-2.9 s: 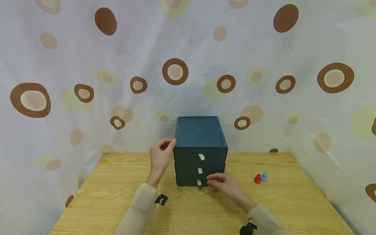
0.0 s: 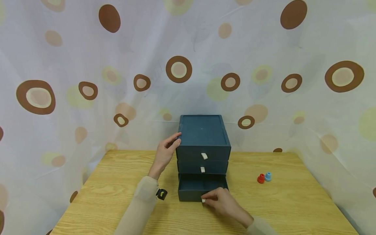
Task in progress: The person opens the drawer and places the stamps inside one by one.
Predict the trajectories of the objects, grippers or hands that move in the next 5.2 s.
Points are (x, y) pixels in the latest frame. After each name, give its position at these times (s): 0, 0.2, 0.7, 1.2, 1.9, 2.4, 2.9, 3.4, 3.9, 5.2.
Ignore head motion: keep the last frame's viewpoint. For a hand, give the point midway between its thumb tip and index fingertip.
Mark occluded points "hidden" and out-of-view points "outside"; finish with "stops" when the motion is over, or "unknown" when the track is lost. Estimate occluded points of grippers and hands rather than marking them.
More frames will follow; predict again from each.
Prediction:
right hand: (206, 198) (206, 200) (206, 206) (207, 205) (214, 185) (231, 171) (249, 163) (261, 162) (270, 163) (267, 172)

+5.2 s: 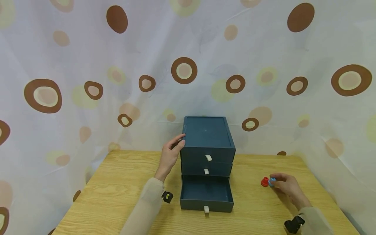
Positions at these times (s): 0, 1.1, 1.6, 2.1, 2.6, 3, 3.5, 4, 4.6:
light blue stamp: (272, 181) (274, 171) (259, 171) (238, 176) (224, 181) (215, 182) (209, 186) (201, 189) (196, 189)
right hand: (272, 176) (273, 164) (259, 164) (240, 170) (226, 174) (217, 178) (211, 180) (203, 183) (198, 184)

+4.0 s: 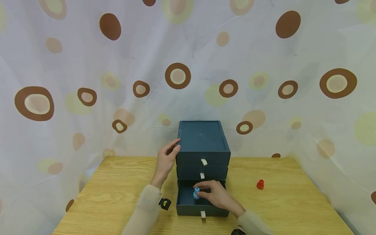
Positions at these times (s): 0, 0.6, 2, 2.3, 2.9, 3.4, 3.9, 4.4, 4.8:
right hand: (199, 187) (194, 188) (198, 185) (204, 183) (221, 178) (236, 175) (252, 171) (269, 170) (271, 170)

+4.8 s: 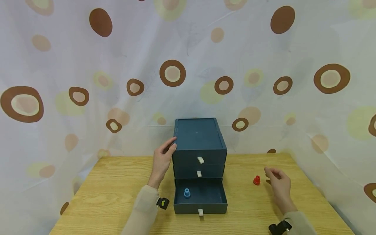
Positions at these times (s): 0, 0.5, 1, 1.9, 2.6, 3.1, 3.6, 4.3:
red stamp: (257, 180) (257, 180) (257, 180) (252, 179) (238, 177) (224, 181) (217, 183) (211, 183)
right hand: (267, 166) (260, 171) (257, 173) (253, 172) (238, 169) (226, 175) (218, 178) (213, 177)

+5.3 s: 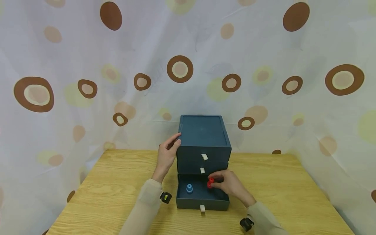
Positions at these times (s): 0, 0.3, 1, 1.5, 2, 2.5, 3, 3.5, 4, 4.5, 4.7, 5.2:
dark blue plastic drawer with white pull tab: (203, 198) (203, 198) (203, 198) (203, 198) (203, 198) (203, 198) (202, 198) (202, 195) (202, 192) (201, 190) stops
right hand: (212, 179) (212, 181) (212, 179) (210, 185) (205, 199) (204, 208) (204, 208) (204, 203) (204, 199) (204, 195) (203, 195) (204, 191)

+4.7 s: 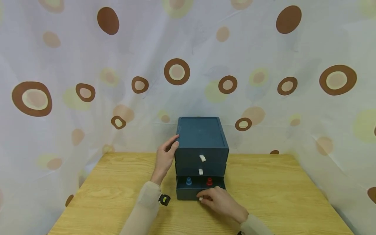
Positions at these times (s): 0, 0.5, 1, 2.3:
dark blue plastic drawer with white pull tab: (199, 191) (199, 189) (198, 186) (197, 182)
right hand: (202, 196) (202, 193) (202, 189) (202, 183)

